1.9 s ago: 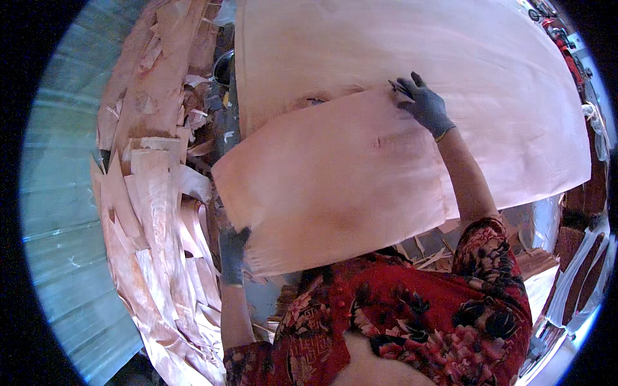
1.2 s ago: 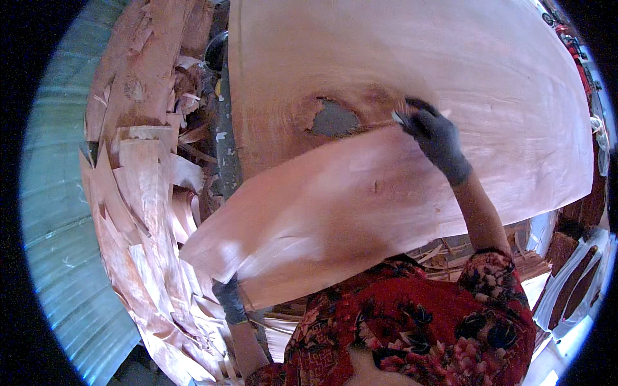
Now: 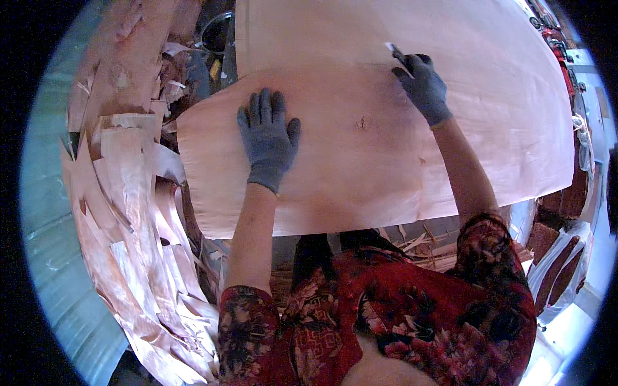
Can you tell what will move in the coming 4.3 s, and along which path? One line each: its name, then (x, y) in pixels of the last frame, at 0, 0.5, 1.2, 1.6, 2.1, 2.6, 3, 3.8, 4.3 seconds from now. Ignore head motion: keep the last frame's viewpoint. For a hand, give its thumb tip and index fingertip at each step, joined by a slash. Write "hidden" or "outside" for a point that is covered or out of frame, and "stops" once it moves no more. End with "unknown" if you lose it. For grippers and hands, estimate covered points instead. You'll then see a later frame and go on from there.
black utility knife: (400, 58) (436, 74) (390, 68) (415, 107) (410, 76) (347, 122) (300, 94) (354, 126) (437, 105)
left hand: (294, 121)/(277, 94) (290, 122)/(274, 96) (290, 122)/(275, 96) (300, 139)/(285, 110) (311, 124)/(286, 87) (292, 109)/(279, 84) (295, 105)/(277, 81) (313, 113)/(266, 81) (314, 113)/(266, 84)
right hand: (400, 70)/(407, 60) (426, 84)/(432, 70) (397, 77)/(401, 66) (418, 107)/(422, 102) (418, 82)/(424, 80) (329, 112)/(331, 113) (295, 102)/(305, 98) (369, 133)/(365, 127) (440, 105)/(430, 103)

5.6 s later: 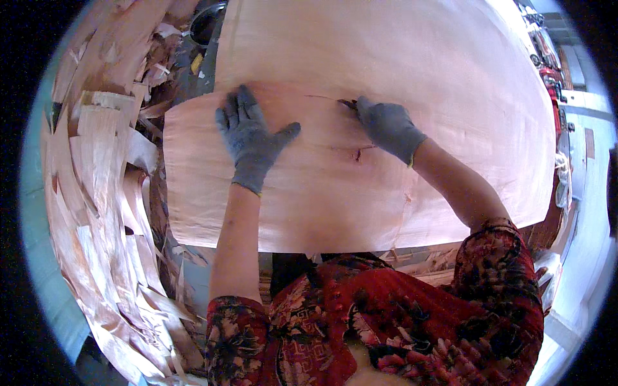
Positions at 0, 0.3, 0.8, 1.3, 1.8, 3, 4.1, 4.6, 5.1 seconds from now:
small pinkish veneer sheet: (295, 172) (295, 172) (295, 172) (288, 167) (289, 196) (160, 197) (73, 232) hidden hidden
black utility knife: (351, 105) (378, 131) (394, 159) (404, 100) (422, 195) (315, 224) (259, 190) (270, 210) (270, 210)
white tape strip: hidden hidden hidden hidden hidden hidden (197, 121) (202, 130) (139, 183)
left hand: (294, 126)/(246, 86) (291, 126)/(243, 86) (289, 126)/(240, 86) (295, 133)/(298, 120) (326, 137)/(306, 128) (120, 240)/(119, 230) (65, 224)/(61, 221) (95, 135)/(100, 126) (152, 37)/(164, 29)
right hand: (365, 116)/(368, 111) (390, 146)/(393, 140) (405, 170)/(408, 163) (403, 127)/(414, 105) (419, 205)/(432, 205) (294, 252)/(298, 238) (225, 176)/(230, 157) (193, 131)/(200, 128) (180, 171)/(180, 174)

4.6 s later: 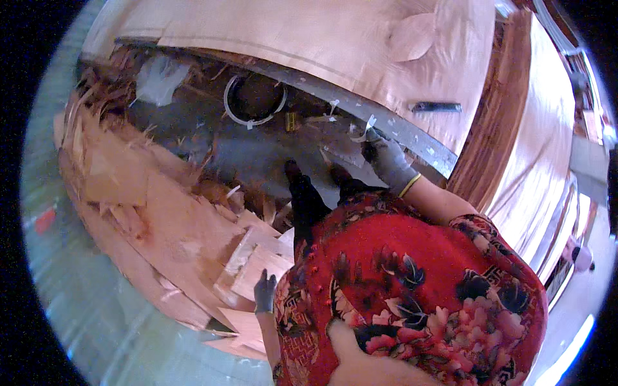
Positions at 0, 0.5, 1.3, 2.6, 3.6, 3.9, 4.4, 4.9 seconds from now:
white tape strip: (367, 128) (416, 181) (392, 73) stops
short white tape strip: hidden hidden hidden hidden hidden hidden (407, 103) (441, 36)
left hand: (273, 280)/(265, 274) (216, 179)/(211, 166) (380, 63)/(368, 65) (389, 58)/(387, 21) (393, 75)/(399, 51) (394, 74)/(398, 52) (402, 75)/(401, 51) (400, 76)/(405, 48)
right hand: (366, 136)/(360, 132) (427, 134)/(422, 141) (410, 82)/(406, 88) (404, 77)/(407, 84) (405, 77)/(407, 82) (405, 77)/(404, 82) (415, 102)/(412, 106) (440, 39)/(440, 38)

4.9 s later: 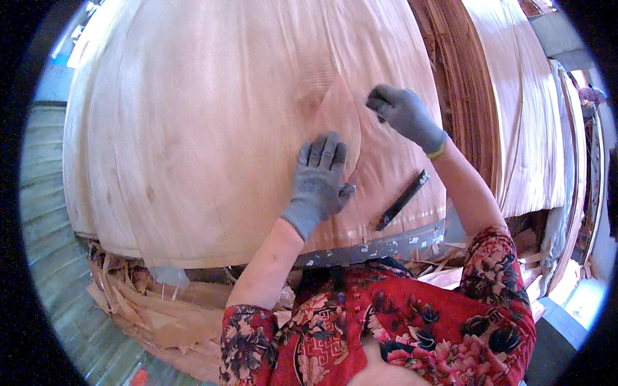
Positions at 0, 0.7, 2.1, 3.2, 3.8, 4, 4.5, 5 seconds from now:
black utility knife: (403, 200) (403, 200) (403, 200) (403, 200) (403, 200) (388, 227) (422, 260) (498, 220)
short white tape strip: (370, 100) hidden (362, 134) hidden (362, 143) stops
left hand: (353, 185)/(341, 146) (352, 122)/(347, 82) (349, 123)/(346, 86) (272, 209)/(243, 198) (269, 208)/(238, 196) (270, 202)/(238, 190) (342, 200)/(319, 176) (307, 203)/(305, 183)
right hand: (371, 106)/(371, 100) (346, 82)/(361, 50) (371, 138)/(382, 98) (289, 117)/(292, 75) (376, 126)/(367, 99) (402, 206)/(396, 189) (417, 229)/(421, 225) (480, 216)/(481, 212)

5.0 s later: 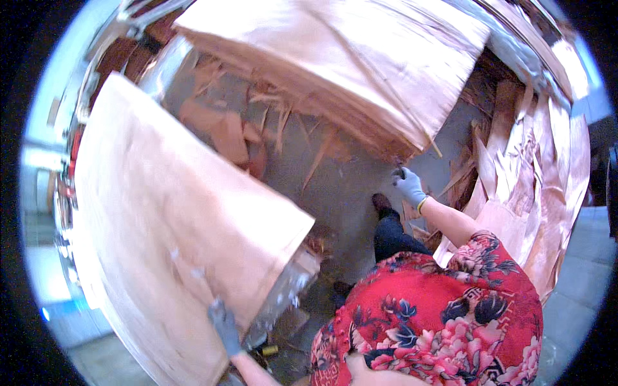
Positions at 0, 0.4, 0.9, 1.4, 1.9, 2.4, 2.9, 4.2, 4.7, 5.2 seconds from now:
black utility knife: (400, 173) (436, 160) (429, 177) (358, 233) (292, 269) (287, 318) (279, 318) (274, 343) (399, 259) (485, 85)
large veneer sheet with a knot hole: (159, 217) (159, 217) (159, 217) (159, 217) (159, 217) (160, 320) (129, 288) (141, 250) (165, 140) outside
leaf-shaped veneer patch: (191, 280) (191, 280) (191, 280) (191, 280) (191, 280) (191, 280) (191, 280) hidden hidden (342, 44)
long thin bamboo stick: (377, 77) (371, 56) (350, 48) (195, 147) (168, 222) (171, 231) (242, 288) hidden hidden hidden
left hand: (230, 308)/(223, 298) (216, 314)/(214, 297) (259, 316)/(240, 320) (247, 353)/(231, 359) (243, 371)/(240, 380) (194, 369)/(196, 369) (194, 316)/(179, 309) (201, 280)/(194, 265) (250, 152)/(237, 132) (387, 7)/outside
right hand: (400, 177)/(399, 172) (434, 166)/(437, 162) (419, 184)/(419, 184) (344, 230)/(346, 229) (295, 268)/(302, 270) (292, 312)/(296, 312) (282, 318)/(280, 311) (264, 333)/(264, 326) (370, 238)/(370, 238) (470, 82)/(463, 82)

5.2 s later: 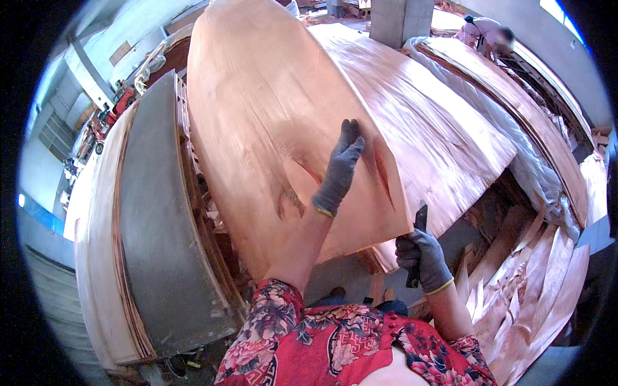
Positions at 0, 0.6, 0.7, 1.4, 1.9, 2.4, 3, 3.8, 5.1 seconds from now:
black utility knife: (418, 241) (490, 153) (492, 148) (494, 152) (512, 147) (518, 134) (517, 142) (513, 159) (549, 202)
large veneer sheet with a knot hole: (280, 116) (357, 84) (363, 83) (404, 88) (405, 100) (407, 138) (408, 160) (438, 183) (443, 151)
leaf-shaped veneer patch: (307, 171) (366, 133) (370, 135) (418, 136) (447, 149) (453, 149) (452, 154) (454, 165) (454, 167)
left hand: (353, 144)/(349, 126) (321, 212)/(332, 205) (325, 208)/(331, 199) (383, 189)/(376, 192) (412, 214)/(409, 209) (416, 217)/(416, 216) (428, 220)/(427, 224) (424, 239)/(423, 243) (443, 168)/(444, 159)
right hand: (410, 233)/(403, 230) (482, 146)/(487, 151) (485, 145)/(488, 148) (492, 153)/(491, 147) (509, 149)/(507, 144) (514, 137)/(513, 127) (513, 145)/(512, 134) (509, 161)/(508, 156) (546, 194)/(544, 194)

